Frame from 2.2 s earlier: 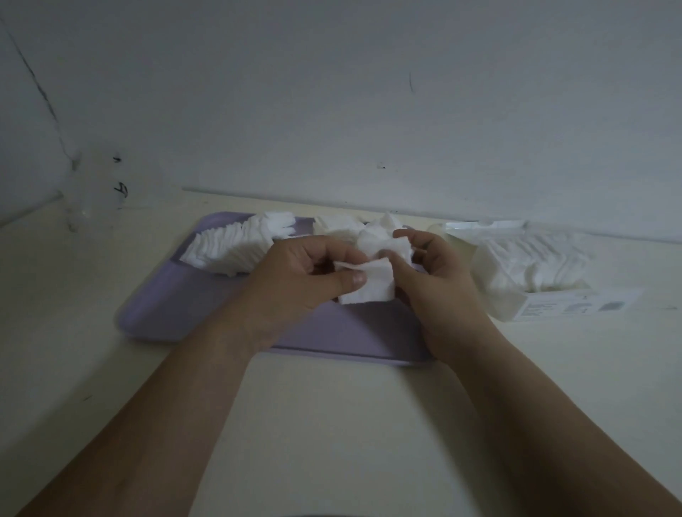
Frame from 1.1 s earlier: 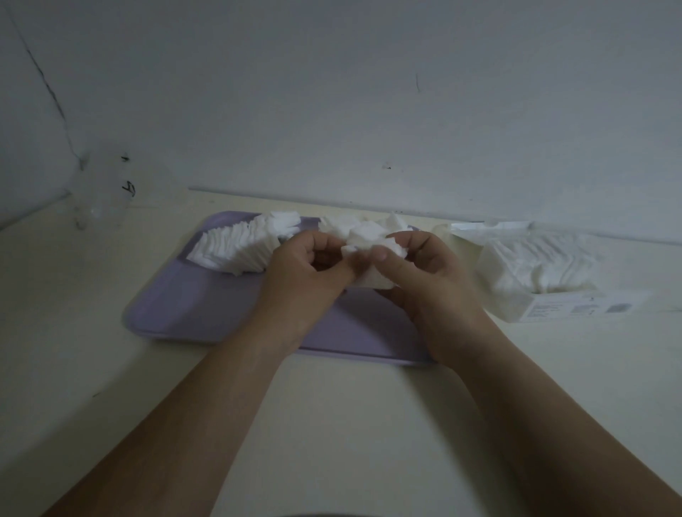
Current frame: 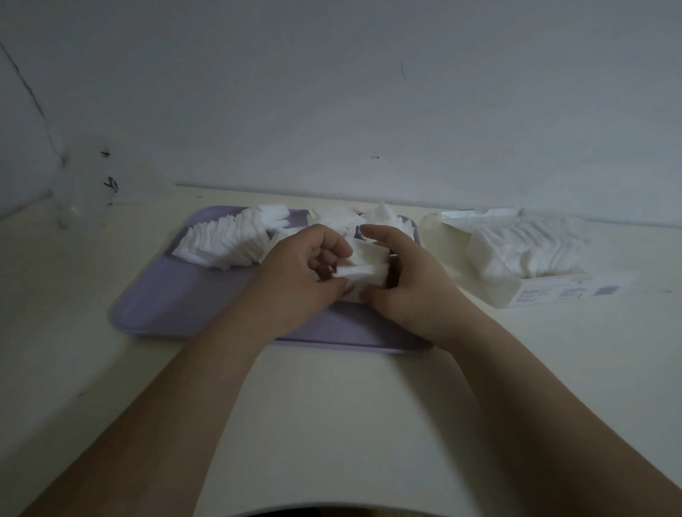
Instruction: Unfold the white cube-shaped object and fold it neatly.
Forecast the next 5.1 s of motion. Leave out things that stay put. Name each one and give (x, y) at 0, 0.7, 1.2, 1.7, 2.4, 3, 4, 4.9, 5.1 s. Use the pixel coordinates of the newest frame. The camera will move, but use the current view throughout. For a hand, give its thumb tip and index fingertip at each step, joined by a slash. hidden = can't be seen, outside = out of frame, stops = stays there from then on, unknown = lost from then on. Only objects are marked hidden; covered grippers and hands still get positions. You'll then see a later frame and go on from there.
stack of white cotton pads: (362, 268) (359, 265) (357, 262) (442, 211) (639, 207) (630, 196) (608, 221) hidden hidden
left hand: (350, 287)/(348, 258) (359, 300)/(357, 253) (365, 287)/(351, 260) (421, 223)/(431, 206) (547, 295)/(566, 295) (521, 269)/(537, 269) (573, 261)/(558, 266) (528, 248)/(525, 245) (513, 257)/(499, 268)
right hand: (368, 291)/(363, 232) (372, 302)/(352, 232) (364, 301)/(368, 217) (439, 231)/(424, 223) (627, 209)/(636, 219) (626, 198)/(639, 201) (592, 241)/(618, 235) (588, 245)/(573, 231) (600, 264)/(565, 261)

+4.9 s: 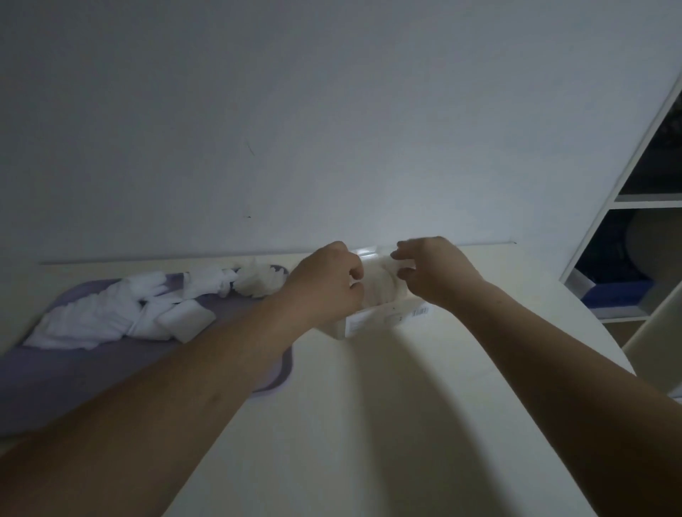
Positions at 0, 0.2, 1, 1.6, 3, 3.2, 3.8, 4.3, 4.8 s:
stack of white cotton pads: (185, 320) (185, 320) (185, 320) (184, 320) (204, 317) (206, 316) (214, 315) (225, 310) (223, 313)
left hand: (357, 283)/(358, 280) (347, 292)/(338, 303) (332, 308)/(331, 310) (175, 323)/(168, 318) (188, 310)/(178, 308) (185, 309)/(181, 303) (186, 306)/(192, 313) (159, 311)/(167, 306) (173, 334)/(167, 330)
right hand: (406, 272)/(398, 262) (411, 287)/(394, 286) (363, 290)/(366, 301) (213, 322)/(208, 314) (211, 319)/(206, 300) (216, 320)/(208, 294) (224, 307)/(208, 294) (233, 305)/(222, 294) (234, 312)/(220, 298)

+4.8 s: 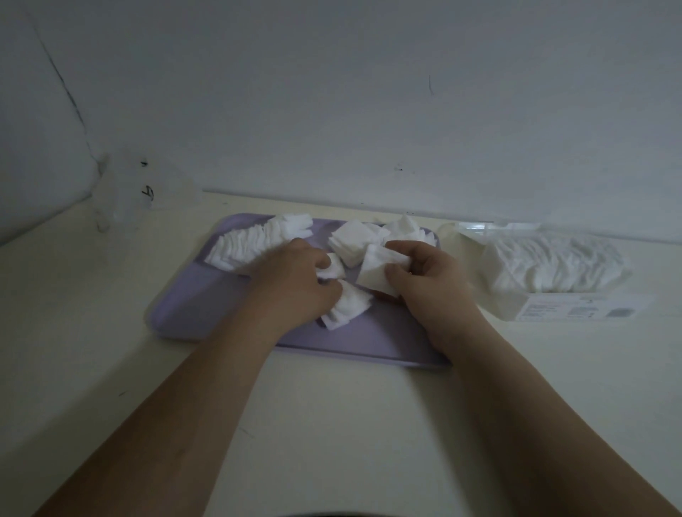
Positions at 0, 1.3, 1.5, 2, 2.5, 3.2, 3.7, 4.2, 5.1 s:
left hand: (334, 281)/(322, 275) (352, 261)/(354, 253) (354, 261)/(355, 256) (358, 255)/(353, 255) (366, 260)/(360, 256) (371, 270)/(367, 259) (372, 267)/(377, 260) (355, 258)/(373, 263) (362, 262)/(362, 269)
right hand: (392, 271)/(383, 253) (380, 269)/(375, 258) (379, 270)/(370, 258) (392, 248)/(372, 249) (391, 255)/(381, 248) (391, 277)/(375, 248) (389, 282)/(387, 221) (392, 264)/(393, 243) (378, 257)/(389, 232)

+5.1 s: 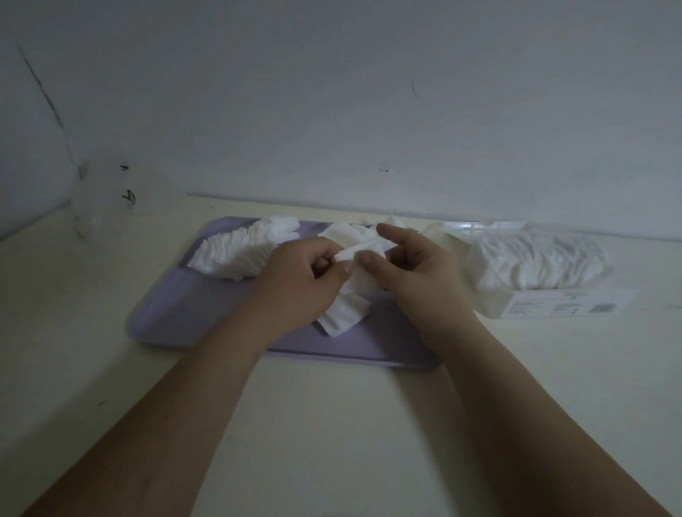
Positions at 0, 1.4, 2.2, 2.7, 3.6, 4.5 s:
stack of white cotton pads: (362, 265) (366, 269) (379, 253) (371, 263) (362, 265) (344, 261)
white cotton pad: hidden (348, 299) (331, 279) (334, 289) (327, 270) (339, 258)
white cotton pad: (344, 316) (344, 316) (344, 316) (334, 315) (320, 315) (311, 331)
left hand: (347, 263)/(347, 270) (329, 301)/(347, 289) (339, 292)/(325, 287) (329, 291)/(330, 295) (308, 259)/(316, 251) (326, 255)/(323, 260)
right hand: (363, 258)/(374, 232) (373, 268)/(368, 258) (386, 253)/(385, 242) (379, 261)/(374, 253) (364, 266)/(366, 257) (352, 267)/(346, 255)

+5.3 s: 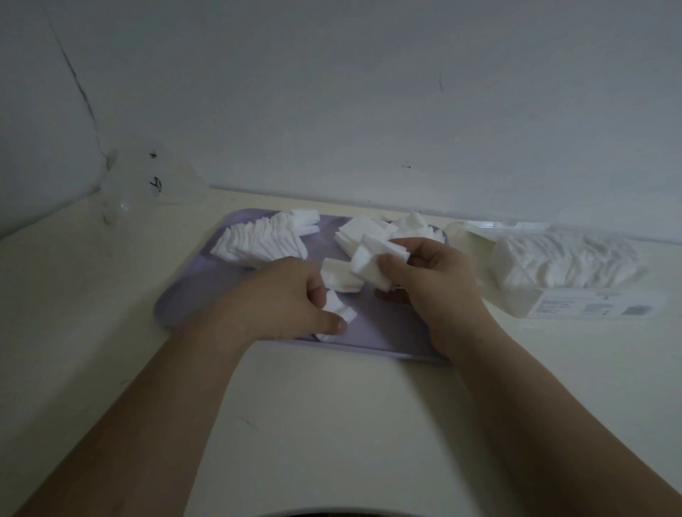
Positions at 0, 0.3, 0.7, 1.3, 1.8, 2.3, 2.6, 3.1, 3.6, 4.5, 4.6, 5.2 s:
stack of white cotton pads: (377, 261) (379, 264) (360, 277) (374, 266) (395, 263) (394, 264) (392, 264) (399, 248) (391, 260) (384, 270) (388, 265) (366, 268)
white cotton pad: (336, 314) (335, 295) (353, 278) hidden hidden hidden hidden hidden hidden hidden hidden hidden
white cotton pad: (341, 275) (341, 275) (341, 275) (341, 275) (340, 274) (346, 268) (338, 255) (340, 280) (345, 275) (350, 251) (355, 261) (361, 264)
left hand: (344, 326)/(318, 309) (337, 291)/(335, 272) (355, 275)/(350, 247) (337, 253)/(327, 246) (345, 279)/(337, 253) (334, 251)/(341, 241) (316, 235)/(322, 245) (324, 261)/(328, 267) (324, 257)/(329, 262) (337, 245)/(334, 244) (345, 250)/(345, 245) (345, 253)/(345, 249)
right hand: (383, 262)/(382, 254) (383, 263)/(383, 253) (369, 276)/(365, 257) (379, 260)/(383, 248) (402, 256)/(405, 239) (402, 260)/(401, 246) (399, 261)/(398, 245) (412, 245)/(413, 229) (401, 253)/(402, 239) (376, 262)/(387, 241) (376, 261)/(388, 244) (379, 261)/(364, 255)

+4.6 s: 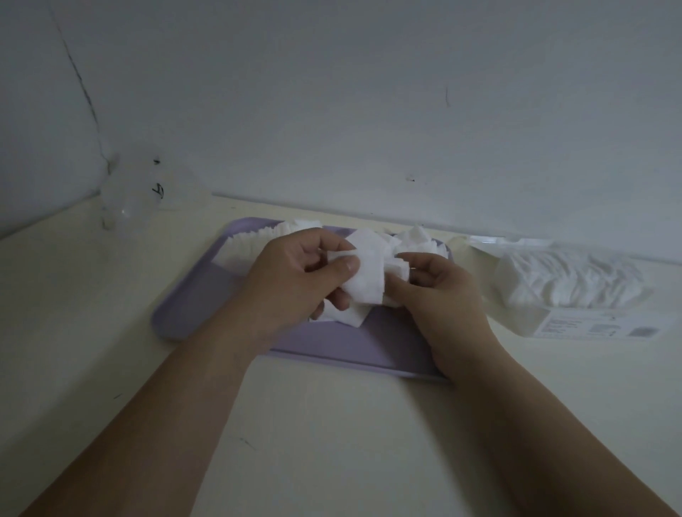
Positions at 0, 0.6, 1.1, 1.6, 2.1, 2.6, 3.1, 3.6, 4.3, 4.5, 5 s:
stack of white cotton pads: (392, 279) (371, 281) (368, 283) (366, 277) (374, 279) (369, 276) (387, 276) (389, 283) (374, 283) (374, 283) (381, 286)
white cotton pad: (361, 275) (367, 278) (364, 279) (363, 271) (357, 262) (367, 273) hidden hidden hidden hidden hidden
white cotton pad: (351, 313) (351, 313) (351, 313) (351, 313) (351, 313) (351, 313) (350, 306) (343, 299) (367, 282) hidden hidden
left hand: (350, 263)/(350, 258) (350, 266)/(350, 262) (355, 269)/(356, 266) (348, 258)/(345, 257) (332, 247)/(333, 247) (353, 266)/(351, 262) (354, 300)/(325, 300) (336, 281)/(331, 281) (354, 272)/(348, 270) (358, 275)/(347, 273) (339, 302)/(323, 298)
right hand: (381, 275)/(392, 257) (384, 275)/(368, 268) (386, 271)/(370, 267) (364, 302)/(361, 258) (379, 299)/(375, 265) (374, 298)/(373, 259) (387, 284)/(392, 250) (396, 286)/(393, 254) (381, 279)/(374, 264) (368, 278)/(365, 268) (388, 294)/(389, 257)

